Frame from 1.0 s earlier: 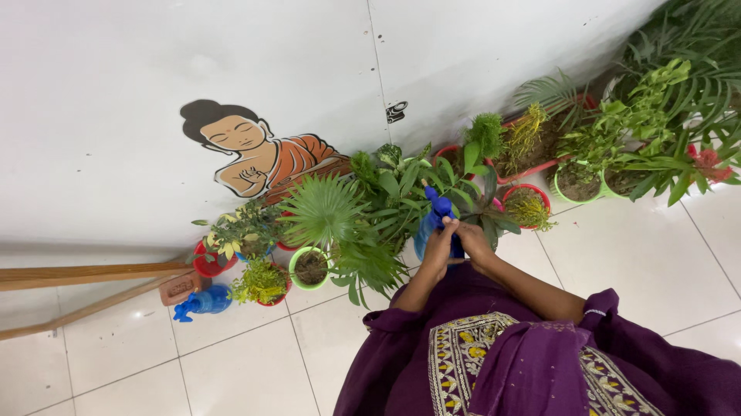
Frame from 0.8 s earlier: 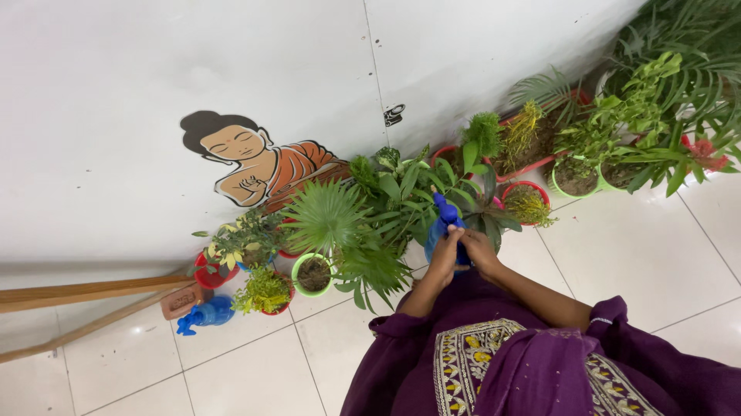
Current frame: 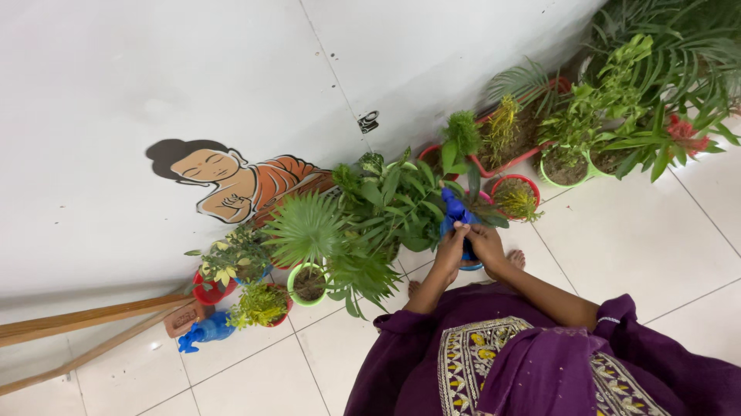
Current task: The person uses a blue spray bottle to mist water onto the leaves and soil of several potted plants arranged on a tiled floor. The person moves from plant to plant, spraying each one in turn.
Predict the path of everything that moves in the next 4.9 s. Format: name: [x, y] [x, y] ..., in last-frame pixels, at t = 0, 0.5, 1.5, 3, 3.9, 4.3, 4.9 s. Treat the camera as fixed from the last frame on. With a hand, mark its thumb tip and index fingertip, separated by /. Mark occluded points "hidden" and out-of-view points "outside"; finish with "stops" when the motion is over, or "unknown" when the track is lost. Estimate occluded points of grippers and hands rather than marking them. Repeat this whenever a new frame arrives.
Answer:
blue spray bottle: [461, 229] [492, 205] [498, 191] [505, 194] [502, 197] [505, 195] [527, 193]
left hand: [465, 224]/[466, 224] [497, 199]/[500, 201] [512, 182]/[499, 197] [510, 187]/[497, 194] [511, 188]/[505, 193] [516, 188]/[508, 192] [532, 188]/[528, 192]
right hand: [460, 222]/[457, 235] [494, 197]/[490, 212] [503, 181]/[497, 196] [506, 178]/[500, 192] [501, 186]/[496, 199] [506, 186]/[499, 196] [521, 186]/[513, 196]

